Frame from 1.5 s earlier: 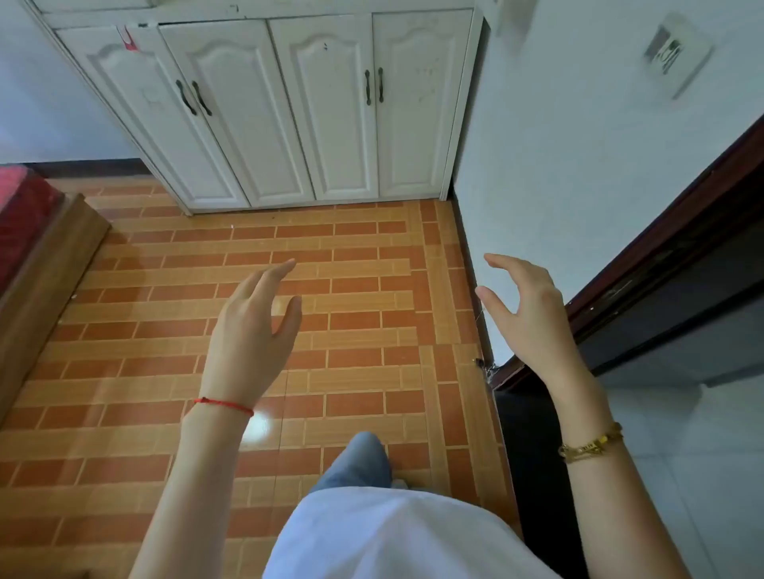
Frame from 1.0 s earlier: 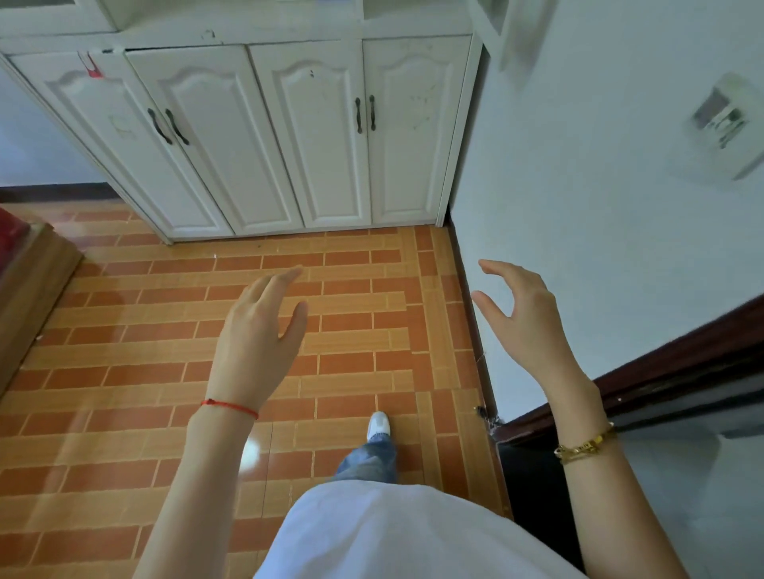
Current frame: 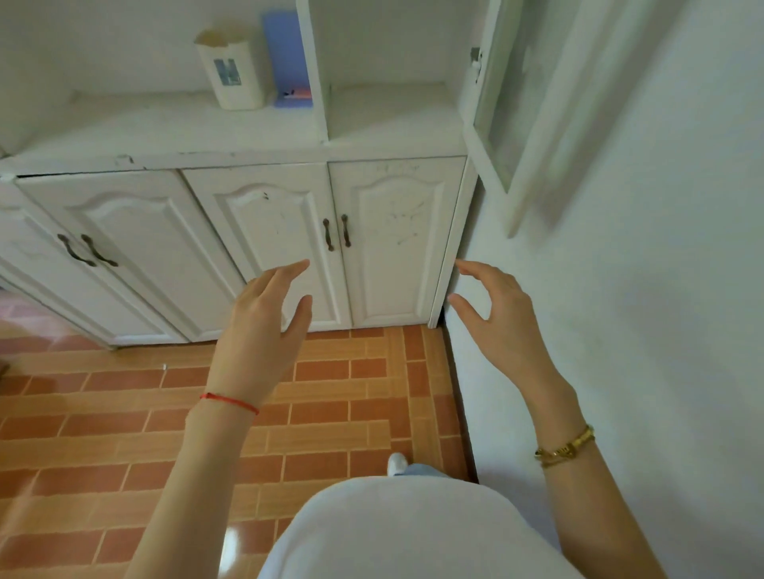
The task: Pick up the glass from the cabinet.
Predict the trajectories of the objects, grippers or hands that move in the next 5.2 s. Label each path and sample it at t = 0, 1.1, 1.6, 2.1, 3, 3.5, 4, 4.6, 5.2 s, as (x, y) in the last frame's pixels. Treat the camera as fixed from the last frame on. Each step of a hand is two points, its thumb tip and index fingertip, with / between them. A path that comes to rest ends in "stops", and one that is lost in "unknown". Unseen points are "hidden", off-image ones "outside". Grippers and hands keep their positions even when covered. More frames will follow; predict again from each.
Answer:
left hand: (306, 299)/(304, 264) (290, 46)/(289, 22) outside outside outside outside outside outside outside
right hand: (452, 294)/(458, 260) (381, 36)/(388, 15) outside outside outside outside outside outside outside

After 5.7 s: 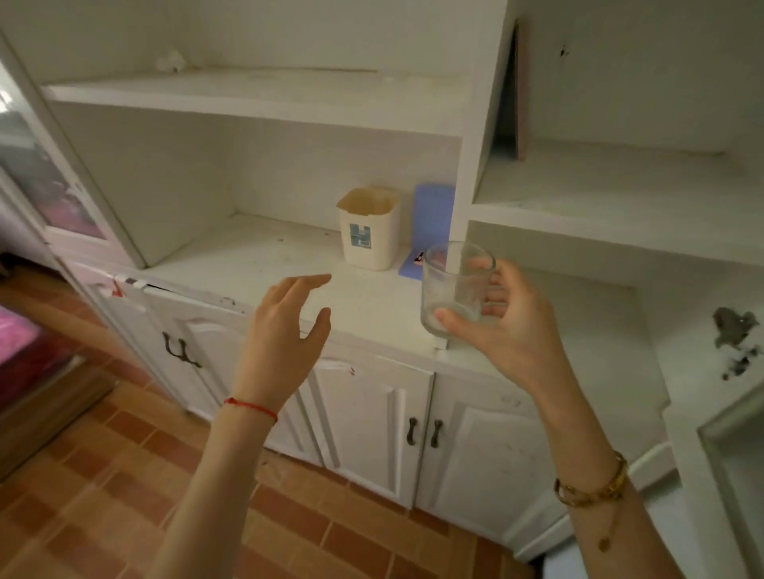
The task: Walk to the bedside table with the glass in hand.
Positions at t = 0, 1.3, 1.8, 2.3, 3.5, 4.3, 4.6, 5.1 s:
clear drinking glass: (456, 289) (286, 361) (133, 343) outside outside outside hidden hidden
left hand: (325, 312)/(328, 280) (187, 466)/(181, 437) (33, 462)/(22, 440) outside outside unknown
right hand: (436, 316)/(466, 262) (277, 389)/(286, 340) (121, 366)/(130, 326) outside outside unknown

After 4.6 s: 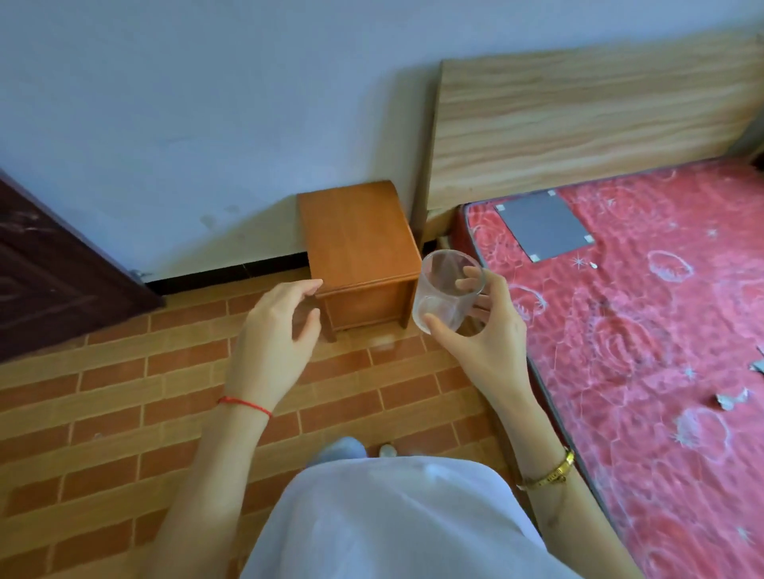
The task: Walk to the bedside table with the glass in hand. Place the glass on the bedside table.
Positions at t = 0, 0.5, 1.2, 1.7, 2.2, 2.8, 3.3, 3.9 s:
clear drinking glass: (446, 293) (407, 198) (384, 124) (387, 133) (376, 159) (360, 189) (354, 191) (355, 194)
left hand: (313, 312)/(318, 283) (308, 227)/(309, 208) (300, 146)/(303, 136) (316, 157)/(315, 148) (323, 196)/(319, 187) (332, 234)/(323, 225) stops
right hand: (426, 316)/(465, 269) (396, 215)/(418, 182) (373, 130)/(394, 116) (378, 140)/(395, 126) (369, 166)/(383, 153) (354, 197)/(365, 183) (351, 198)/(360, 185) (355, 207)/(364, 190)

